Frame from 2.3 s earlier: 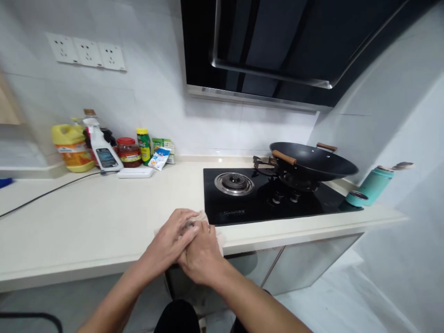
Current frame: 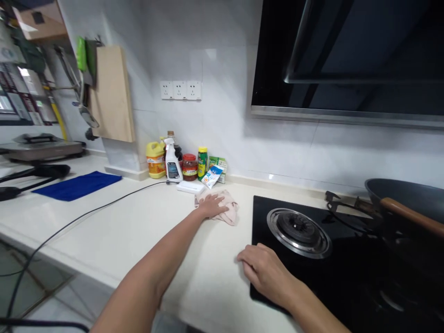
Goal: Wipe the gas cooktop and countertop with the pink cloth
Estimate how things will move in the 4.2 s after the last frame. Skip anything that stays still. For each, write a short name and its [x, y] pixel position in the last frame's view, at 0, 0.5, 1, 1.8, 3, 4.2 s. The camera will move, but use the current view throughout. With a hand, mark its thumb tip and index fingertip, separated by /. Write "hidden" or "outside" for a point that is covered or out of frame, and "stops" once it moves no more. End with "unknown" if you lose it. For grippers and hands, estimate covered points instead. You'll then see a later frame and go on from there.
pink cloth: [219, 205] [164, 211] [223, 243] [100, 250] [185, 299] outside
left hand: [226, 209]/[223, 199] [180, 213]/[175, 203] [235, 254]/[235, 231] [122, 246]/[118, 235] outside [195, 264]/[197, 256]
right hand: [247, 262]/[238, 265] [254, 252]/[245, 253] [263, 239]/[256, 238] [265, 240]/[259, 239] [164, 326]/[166, 289] outside

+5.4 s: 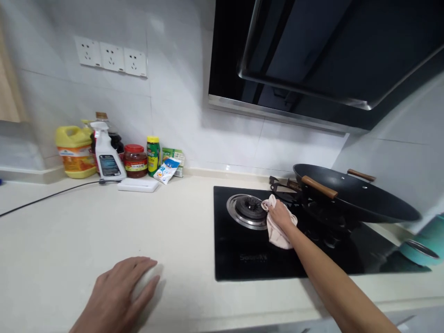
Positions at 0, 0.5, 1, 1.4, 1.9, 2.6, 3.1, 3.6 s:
pink cloth: [280, 222] [249, 191] [228, 194] [219, 213] [257, 257] [243, 238] [277, 264] [229, 262]
right hand: [270, 205]/[271, 204] [238, 190]/[243, 187] [212, 198]/[219, 188] [208, 228]/[210, 209] [252, 277]/[239, 257] [245, 230]/[237, 228] [280, 235]/[280, 217] [211, 268]/[206, 251]

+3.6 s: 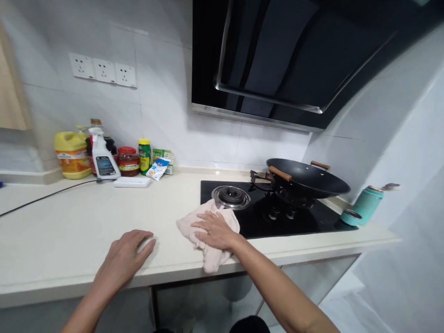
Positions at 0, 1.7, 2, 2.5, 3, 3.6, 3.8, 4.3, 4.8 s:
pink cloth: [210, 231] [234, 185] [219, 185] [203, 203] [241, 214] [246, 206] [243, 201] [237, 189] [215, 190]
right hand: [196, 234]/[193, 226] [225, 187]/[226, 184] [217, 188]/[217, 189] [209, 200]/[214, 208] [249, 208]/[244, 205] [237, 192]/[244, 197] unknown

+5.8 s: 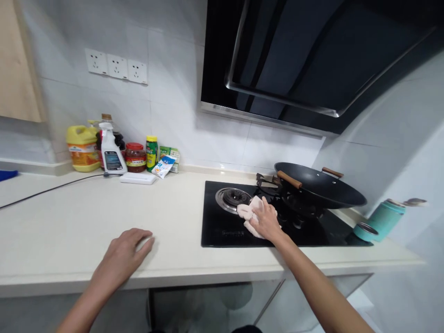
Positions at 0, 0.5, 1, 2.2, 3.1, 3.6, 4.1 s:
pink cloth: [255, 216] [220, 227] [247, 230] [304, 261] [179, 261] [234, 260] [220, 246]
right hand: [250, 220]/[252, 211] [207, 230]/[210, 219] [241, 232]/[242, 224] [290, 251]/[295, 248] [166, 292]/[169, 265] [230, 243]/[225, 234] [254, 217]/[252, 215]

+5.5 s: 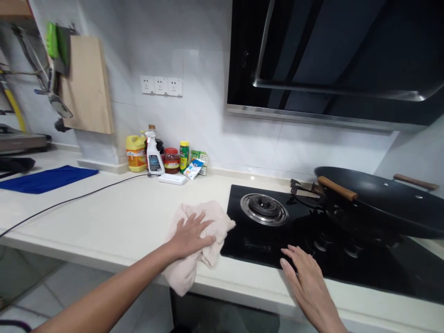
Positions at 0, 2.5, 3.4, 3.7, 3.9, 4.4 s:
pink cloth: [197, 240] hidden [198, 256] [161, 264] [120, 253] [123, 255]

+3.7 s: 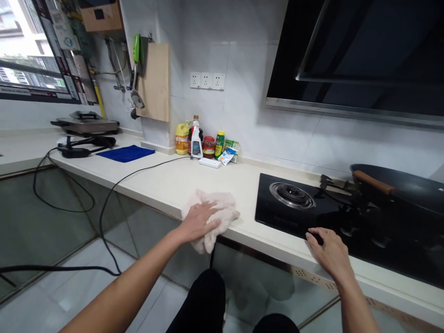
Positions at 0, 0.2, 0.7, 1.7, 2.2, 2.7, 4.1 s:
pink cloth: [210, 216] [180, 206] [183, 207] [224, 225] [153, 199] [165, 202] [269, 226]
left hand: [219, 221]/[222, 210] [189, 202]/[189, 195] [193, 208]/[191, 201] [226, 248]/[229, 229] [163, 204]/[154, 193] [175, 201]/[162, 195] [282, 233]/[289, 223]

